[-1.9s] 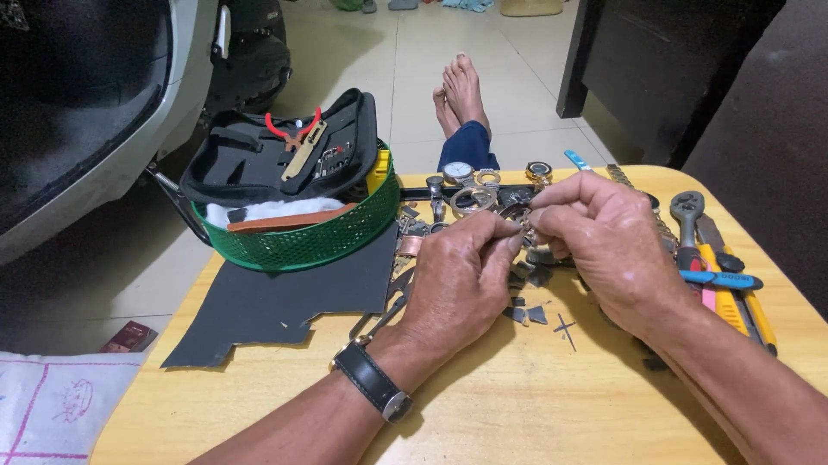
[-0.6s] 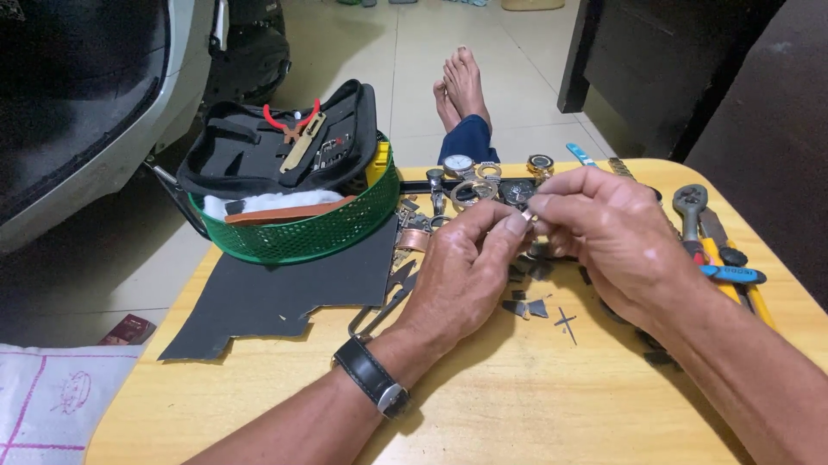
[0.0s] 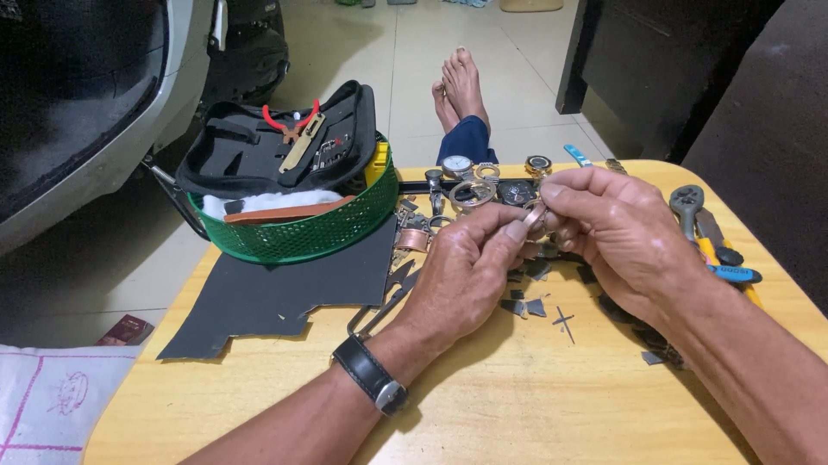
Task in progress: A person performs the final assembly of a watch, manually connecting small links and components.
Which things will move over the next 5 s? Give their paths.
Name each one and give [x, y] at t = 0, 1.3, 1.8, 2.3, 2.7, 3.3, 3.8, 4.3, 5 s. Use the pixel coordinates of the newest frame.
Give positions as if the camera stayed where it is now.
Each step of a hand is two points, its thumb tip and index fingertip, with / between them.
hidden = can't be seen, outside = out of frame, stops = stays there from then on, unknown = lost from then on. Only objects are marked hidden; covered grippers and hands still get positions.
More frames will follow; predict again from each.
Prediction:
small rose-gold watch case: [534, 218] [517, 218] [525, 230] [529, 227] [531, 217] [529, 226] [536, 222] [533, 218] [530, 219]
small gray sandpaper scrap: [540, 194] [512, 197] [518, 201] [526, 205] [543, 191] [521, 204] [543, 197] [546, 196] [535, 200]
left hand: [524, 229]/[541, 229] [511, 220]/[525, 221] [514, 219]/[525, 237] [516, 231]/[526, 244] [522, 229]/[533, 242] [519, 216]/[526, 253] [522, 230]/[541, 227] [521, 228]/[533, 219] [518, 229]/[534, 225]
right hand: [553, 193]/[544, 185] [526, 210]/[521, 197] [531, 204]/[526, 196] [537, 203]/[528, 185] [554, 187]/[549, 182] [534, 209]/[528, 191] [552, 198]/[554, 178] [555, 197]/[557, 178] [549, 201]/[551, 180]

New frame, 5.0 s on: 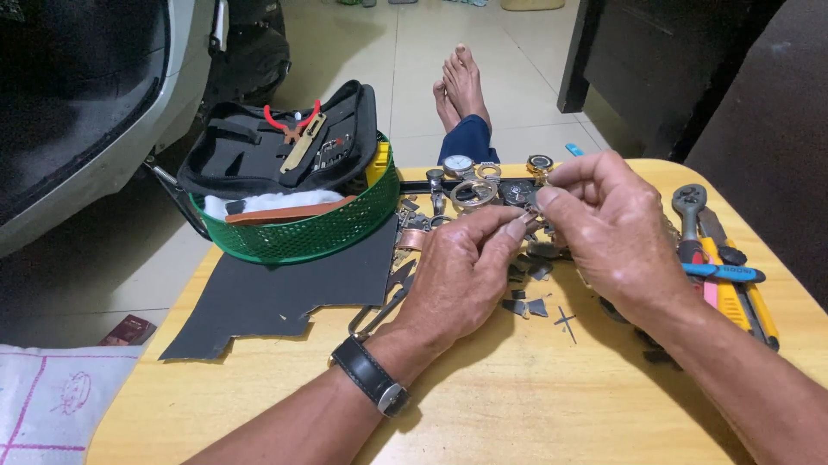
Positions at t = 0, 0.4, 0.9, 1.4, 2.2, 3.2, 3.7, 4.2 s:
small rose-gold watch case: [530, 218] [529, 220] [527, 217] [527, 218] [525, 204] [517, 223] [505, 205] [526, 222]
small gray sandpaper scrap: [536, 199] [536, 202] [538, 201] [533, 203] [552, 196] [529, 206] [523, 216] [530, 203]
left hand: [518, 228]/[534, 224] [518, 228]/[533, 229] [515, 227]/[534, 229] [515, 227]/[532, 227] [512, 224]/[534, 210] [502, 228]/[526, 231] [489, 212]/[512, 223] [513, 225]/[529, 244]
right hand: [550, 200]/[552, 179] [548, 204]/[549, 179] [550, 201]/[553, 182] [546, 204]/[548, 185] [564, 199]/[566, 177] [542, 205]/[551, 178] [534, 212]/[542, 187] [543, 200]/[551, 171]

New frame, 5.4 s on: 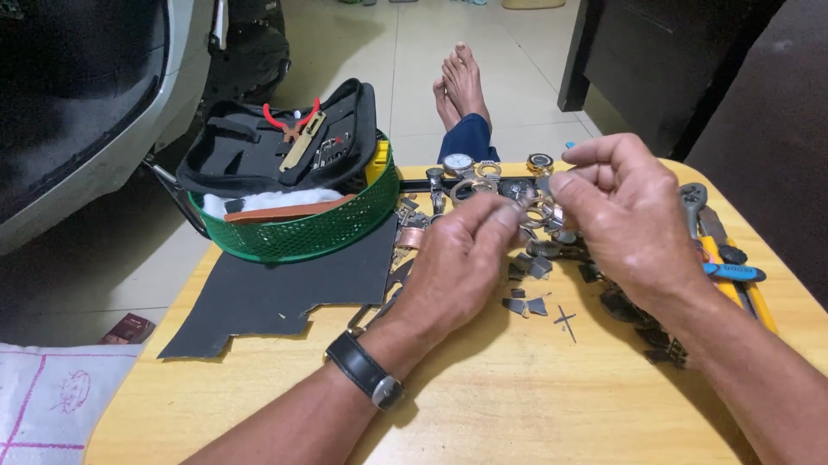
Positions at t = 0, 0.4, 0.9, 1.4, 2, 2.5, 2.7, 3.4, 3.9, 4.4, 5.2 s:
small gray sandpaper scrap: [546, 183] [520, 194] [539, 192] [537, 193] hidden hidden hidden [524, 212] [516, 208] [518, 202] [523, 204]
left hand: [511, 214]/[525, 232] [513, 222]/[525, 228] [522, 226]/[538, 232] [518, 221]/[535, 226] [511, 215]/[518, 215] [517, 228]/[538, 222] [522, 224]/[533, 238] [515, 233]/[518, 246] [511, 228]/[516, 233] [510, 220]/[518, 226] [510, 228]/[519, 222]
right hand: [565, 184]/[572, 153] [529, 203]/[532, 177] [551, 195]/[536, 184] [550, 197]/[537, 184] [533, 211]/[523, 195] [556, 182]/[545, 175] [548, 191]/[536, 181] [539, 211]/[533, 210] [527, 214]/[511, 208] [529, 212]/[526, 201] [542, 212]/[529, 205]

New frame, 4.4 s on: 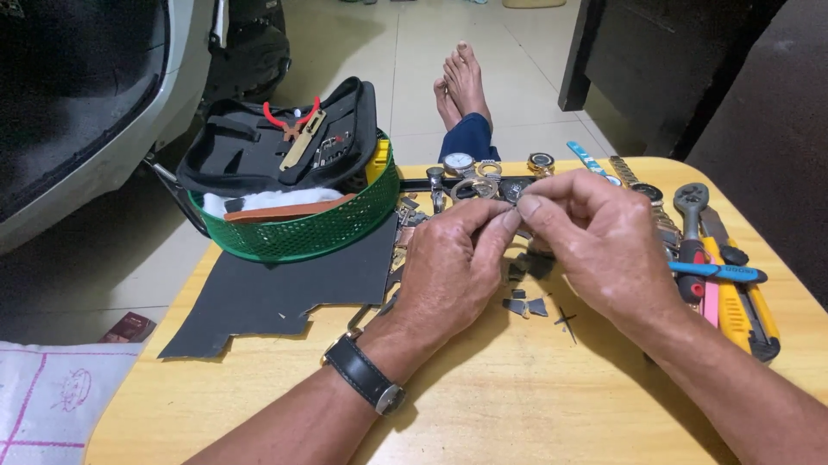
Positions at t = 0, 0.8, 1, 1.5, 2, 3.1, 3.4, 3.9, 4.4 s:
small rose-gold watch case: [516, 211] [521, 213] [521, 214] [512, 202] [526, 221] [523, 216] [537, 219] [528, 222] [530, 213]
small gray sandpaper scrap: [519, 201] [524, 204] [524, 209] [542, 188] [525, 208] [527, 203] [542, 202] [532, 208] [539, 196]
left hand: [511, 220]/[519, 226] [511, 227]/[520, 221] [512, 223]/[524, 222] [496, 196]/[505, 216] [517, 228]/[530, 215] [516, 229]/[533, 215] [517, 244]/[538, 220] [509, 240]/[527, 217] [513, 237]/[532, 220]
right hand: [530, 211]/[527, 201] [542, 212]/[530, 204] [546, 211]/[536, 208] [556, 193]/[561, 185] [538, 207]/[535, 196] [539, 207]/[537, 193] [553, 203]/[546, 195] [544, 214]/[542, 206] [556, 198]/[547, 185]

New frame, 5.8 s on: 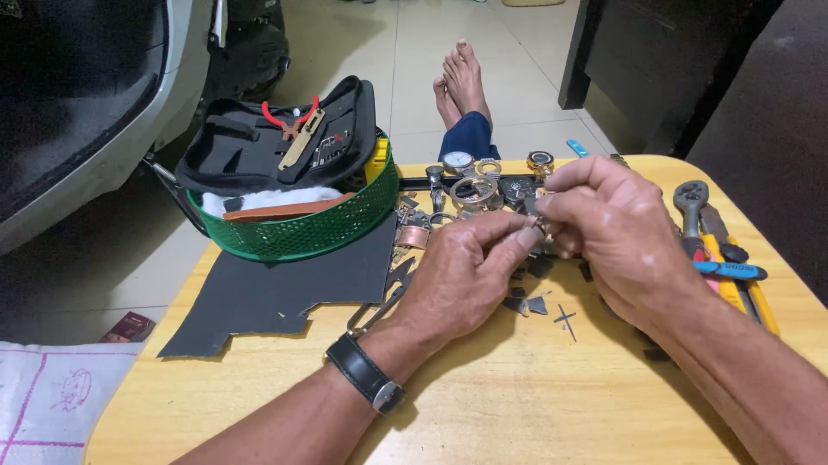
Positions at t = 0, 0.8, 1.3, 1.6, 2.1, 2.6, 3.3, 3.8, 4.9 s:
small rose-gold watch case: [536, 226] [536, 221] [528, 213] [527, 218] [526, 225] [517, 219] [517, 221] [516, 200] [522, 211]
small gray sandpaper scrap: [533, 207] [537, 203] [534, 196] [528, 206] [527, 206] [517, 203] [517, 206] [546, 183] [525, 203]
left hand: [531, 241]/[544, 243] [533, 244]/[543, 246] [520, 223]/[525, 255] [515, 218]/[510, 259] [511, 213]/[508, 253] [502, 207]/[502, 241] [506, 213]/[506, 254] [502, 206]/[515, 243] [516, 223]/[515, 248]
right hand: [548, 206]/[547, 187] [554, 200]/[552, 177] [546, 200]/[541, 188] [541, 207]/[536, 201] [539, 208]/[534, 197] [534, 207]/[531, 197] [529, 210]/[525, 197] [560, 187]/[559, 162] [537, 205]/[528, 192]

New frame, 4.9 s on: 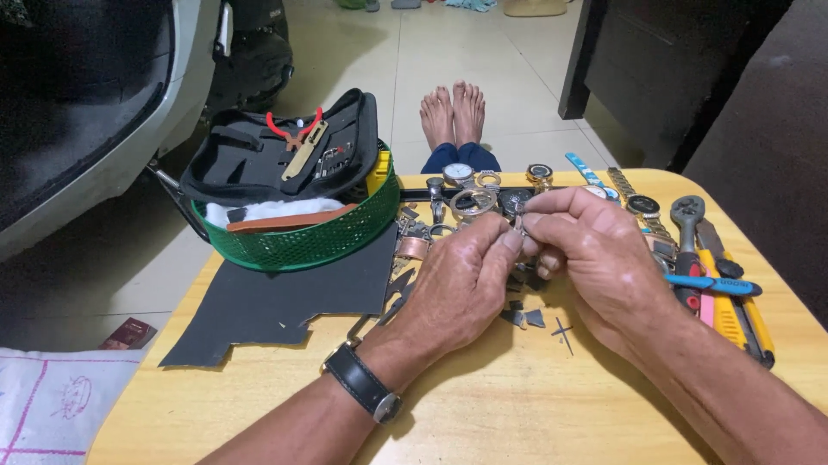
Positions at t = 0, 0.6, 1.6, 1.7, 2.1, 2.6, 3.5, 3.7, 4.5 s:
left hand: [513, 237]/[512, 262] [519, 249]/[522, 270] [512, 243]/[511, 267] [511, 242]/[510, 266] [517, 238]/[510, 271] [526, 249]/[526, 278] [520, 241]/[516, 276] [524, 242]/[522, 276] [519, 243]/[522, 272]

